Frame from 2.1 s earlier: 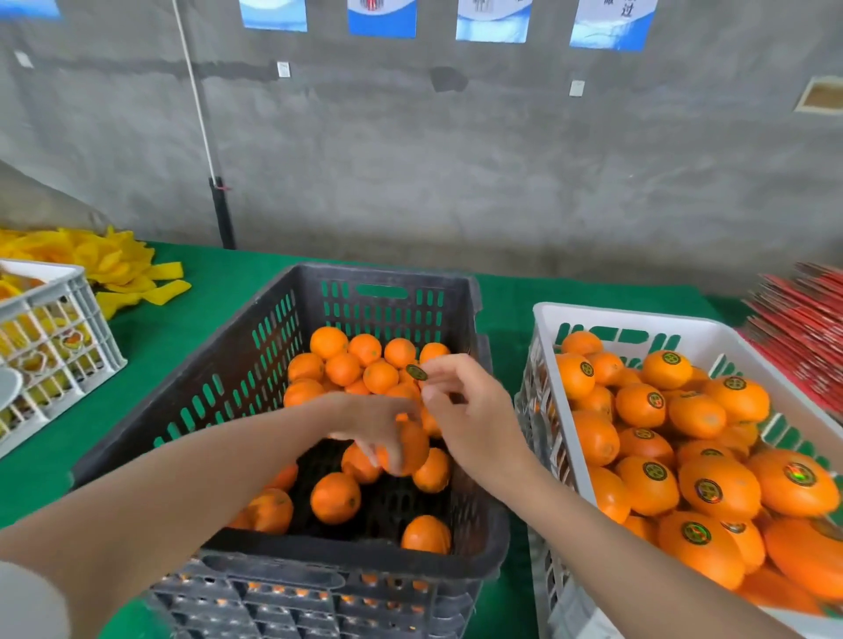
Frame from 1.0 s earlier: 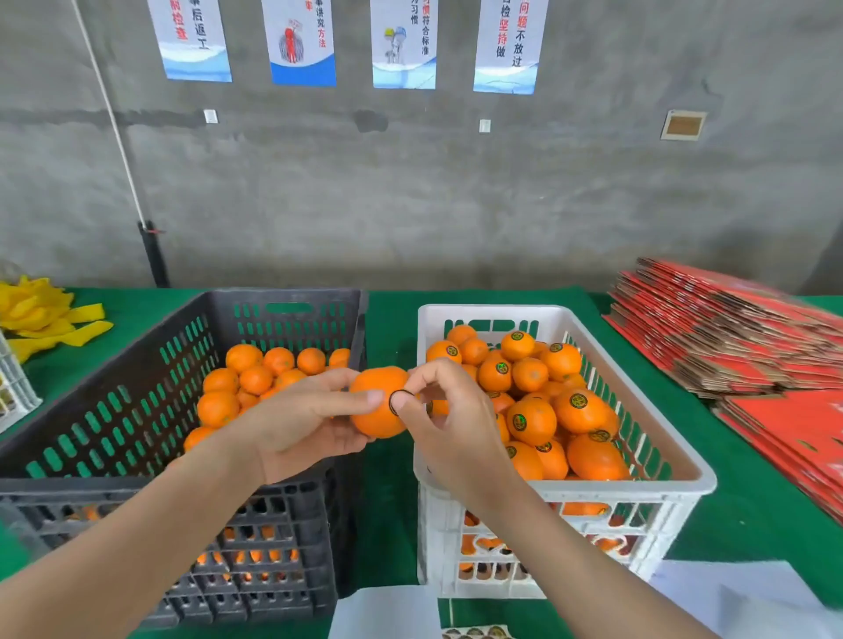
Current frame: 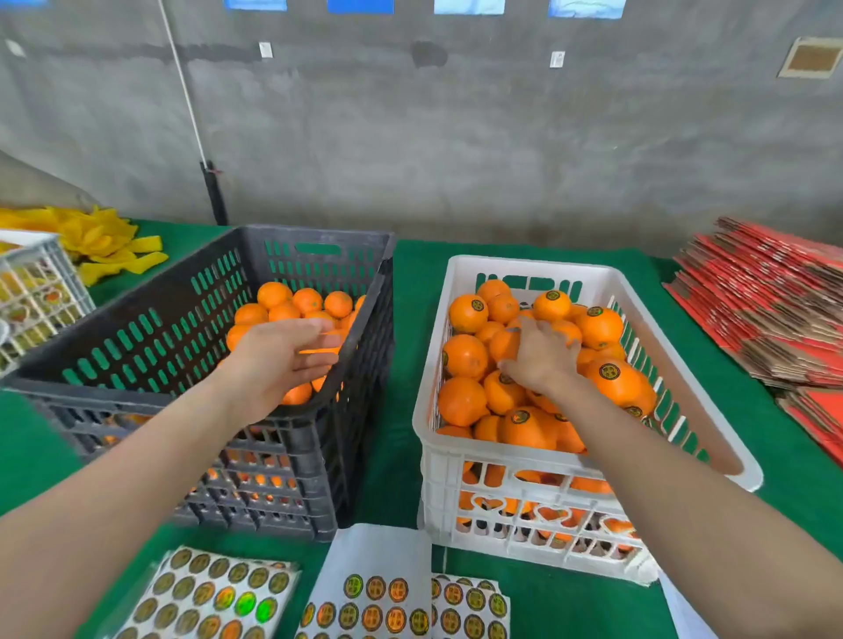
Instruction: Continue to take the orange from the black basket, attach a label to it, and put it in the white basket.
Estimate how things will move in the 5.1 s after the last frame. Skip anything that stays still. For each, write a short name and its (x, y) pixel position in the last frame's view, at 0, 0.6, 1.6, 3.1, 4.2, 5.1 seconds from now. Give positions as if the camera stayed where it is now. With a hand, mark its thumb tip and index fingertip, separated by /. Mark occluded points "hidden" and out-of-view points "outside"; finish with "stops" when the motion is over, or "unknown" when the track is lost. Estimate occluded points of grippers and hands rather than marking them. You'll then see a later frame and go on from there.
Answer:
orange: hidden hidden hidden hidden (300, 280) (396, 353)
sheet of round stickers: (369, 589) (369, 589) outside hidden hidden hidden
round holographic sticker: hidden hidden (393, 586) hidden (289, 283) (407, 354)
left hand: (319, 324)/(336, 327) (367, 424)/(396, 399) (386, 550)/(391, 557) (250, 311)/(254, 313) (284, 257)/(324, 270) (394, 335)/(417, 331)
right hand: (501, 355)/(520, 313) (389, 536)/(369, 493) (388, 569)/(388, 555) (262, 336)/(249, 274) (302, 281)/(289, 284) (408, 343)/(452, 284)

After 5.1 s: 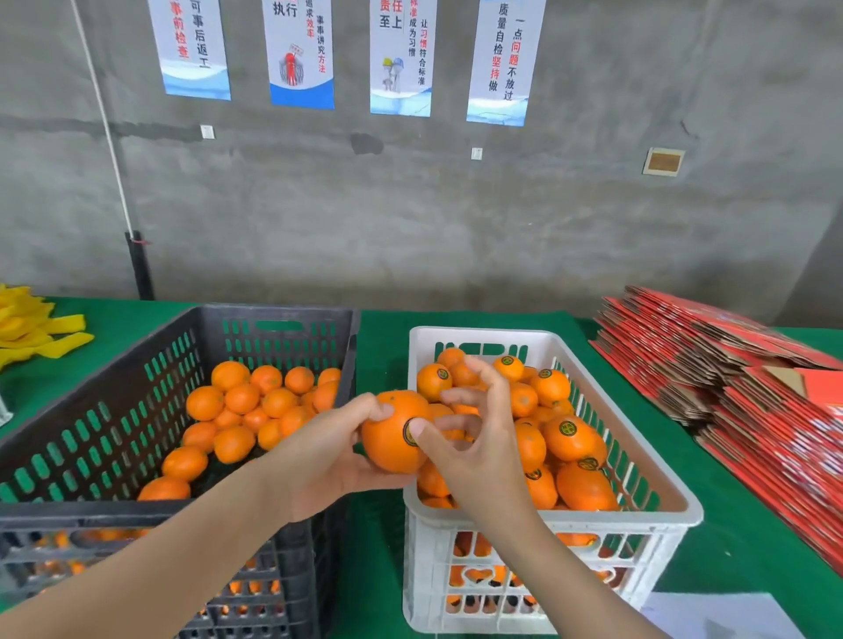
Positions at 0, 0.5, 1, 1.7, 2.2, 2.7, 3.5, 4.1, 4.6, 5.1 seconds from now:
orange: (395, 431) (483, 421) (502, 394) (507, 402) stops
orange: (198, 496) (198, 496) (198, 496) (198, 496) (198, 496) (198, 496) (198, 496) (198, 496) (198, 496) (225, 517)
round holographic sticker: (414, 432) (499, 426) (506, 389) stops
round holographic sticker: hidden hidden hidden hidden hidden hidden outside (350, 515) (223, 413) (243, 398)
left hand: (400, 416)/(409, 407) (439, 417)/(457, 434) (421, 438)/(442, 453) outside outside outside outside (316, 547)/(325, 552) (211, 435)/(236, 435) (244, 530)/(234, 499)
right hand: (411, 421)/(448, 366) (456, 443)/(484, 386) (485, 409)/(508, 373) (432, 570)/(414, 558) outside outside outside (359, 510)/(354, 513) (255, 426)/(228, 404) (258, 429)/(241, 393)

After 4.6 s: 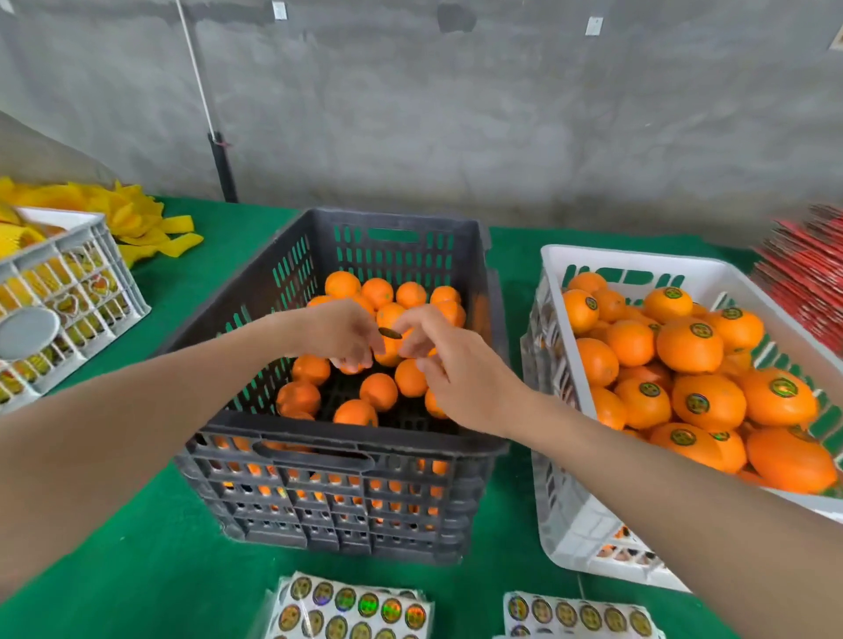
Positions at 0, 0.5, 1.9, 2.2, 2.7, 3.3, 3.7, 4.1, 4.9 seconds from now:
orange: (356, 416) (356, 427) (740, 448) (744, 535) (795, 433) hidden hidden hidden hidden
sheet of round stickers: (606, 634) (606, 634) (606, 634) (606, 634) (606, 634) (606, 634) (606, 634) (606, 634) outside
round holographic sticker: (390, 333) (403, 317) (726, 440) (758, 554) hidden hidden hidden hidden hidden
left hand: (358, 351)/(381, 354) (376, 441)/(360, 409) (744, 383)/(711, 399) (715, 468)/(694, 470) (635, 435)/(678, 490) (577, 523)/(604, 548) (536, 597)/(535, 588) outside outside/(565, 638)
right hand: (423, 351)/(396, 323) (421, 353)/(402, 312) (702, 441)/(735, 444) (720, 529)/(776, 461) (757, 447)/(775, 407) (692, 575)/(678, 580) outside/(569, 613) (605, 624)/(578, 574) outside

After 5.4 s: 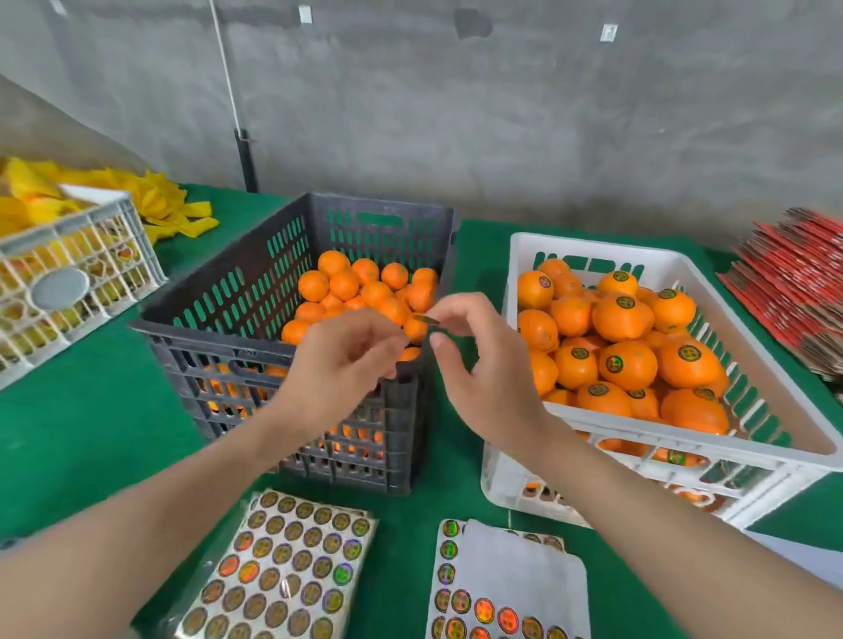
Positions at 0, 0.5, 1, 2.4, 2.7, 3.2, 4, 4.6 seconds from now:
orange: hidden hidden (278, 348) (525, 354) (539, 379) (608, 375) (675, 328) (675, 333)
sheet of round stickers: (518, 590) (518, 590) (518, 590) (518, 590) (518, 590) (518, 590) (518, 590) (504, 618)
round holographic sticker: (425, 319) (297, 281) hidden (579, 354) (619, 382) (685, 372) hidden hidden
left hand: (403, 337)/(406, 354) (275, 364)/(277, 365) (265, 358)/(272, 357) (542, 331)/(548, 337) (565, 365)/(570, 363) (590, 341)/(620, 375) (551, 355)/(571, 352) (481, 450)/(498, 470)
right hand: (433, 332)/(428, 314) (333, 326)/(316, 291) (336, 324)/(315, 292) (544, 345)/(550, 354) (559, 370)/(569, 348) (581, 401)/(605, 339) (655, 332)/(691, 302) (511, 560)/(550, 554)

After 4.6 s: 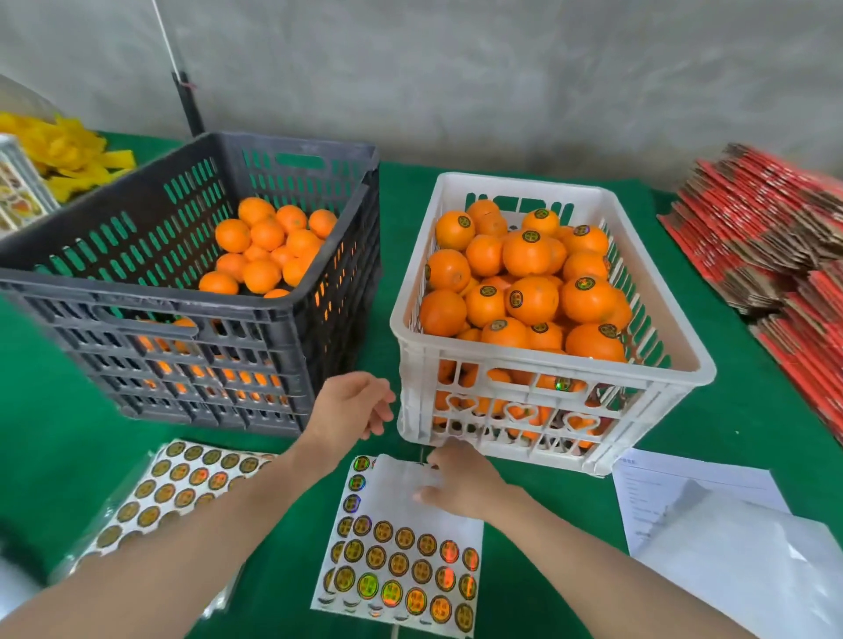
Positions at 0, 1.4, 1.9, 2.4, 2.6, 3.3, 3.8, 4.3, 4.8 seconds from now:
orange: hidden hidden hidden (297, 248) (316, 260) (254, 179) (295, 194) (388, 252) (460, 322)
sheet of round stickers: (408, 543) (396, 529) (416, 493) stops
sheet of round stickers: (356, 534) (384, 590) (353, 495) stops
round holographic sticker: hidden hidden (266, 201) (274, 180) (272, 189) (277, 169) (302, 195) (400, 251) (471, 330)
left hand: (377, 389)/(389, 406) (362, 485)/(363, 493) (218, 236)/(232, 244) (291, 247)/(286, 246) (313, 267)/(317, 260) (266, 213)/(270, 153) (280, 164)/(310, 147) (377, 231)/(400, 203) (451, 293)/(482, 278)
right hand: (414, 491)/(448, 483) (371, 471)/(364, 478) (285, 230)/(272, 201) (293, 208)/(271, 175) (291, 216)/(269, 178) (281, 185)/(273, 170) (312, 190)/(300, 193) (404, 243)/(405, 251) (425, 350)/(454, 273)

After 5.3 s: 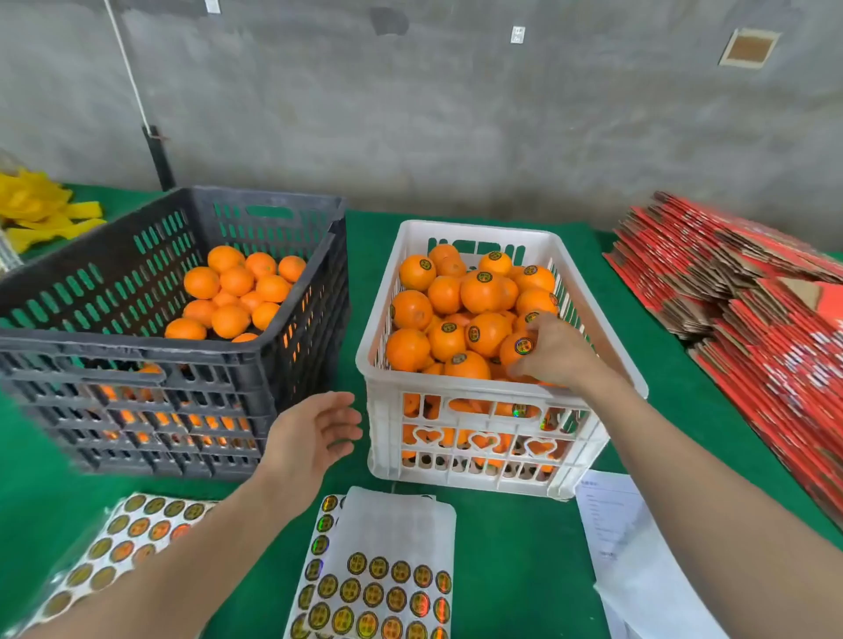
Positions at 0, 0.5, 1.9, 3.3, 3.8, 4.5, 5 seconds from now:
orange: hidden hidden hidden hidden hidden (239, 328) (237, 244)
sheet of round stickers: (321, 560) (321, 560) (351, 631) hidden hidden hidden hidden
round holographic sticker: hidden hidden (360, 550) (228, 248) (231, 242) (236, 233) (262, 237)
left hand: (337, 402)/(357, 403) (367, 536)/(338, 501) (355, 534)/(353, 519) (211, 274)/(224, 284) (267, 301)/(278, 268) (233, 334)/(246, 312) (226, 239)/(258, 238)
right hand: (505, 370)/(524, 337) (420, 424)/(410, 416) (363, 558)/(363, 558) (253, 264)/(234, 242) (240, 263)/(233, 234) (242, 250)/(237, 231) (267, 231)/(261, 238)

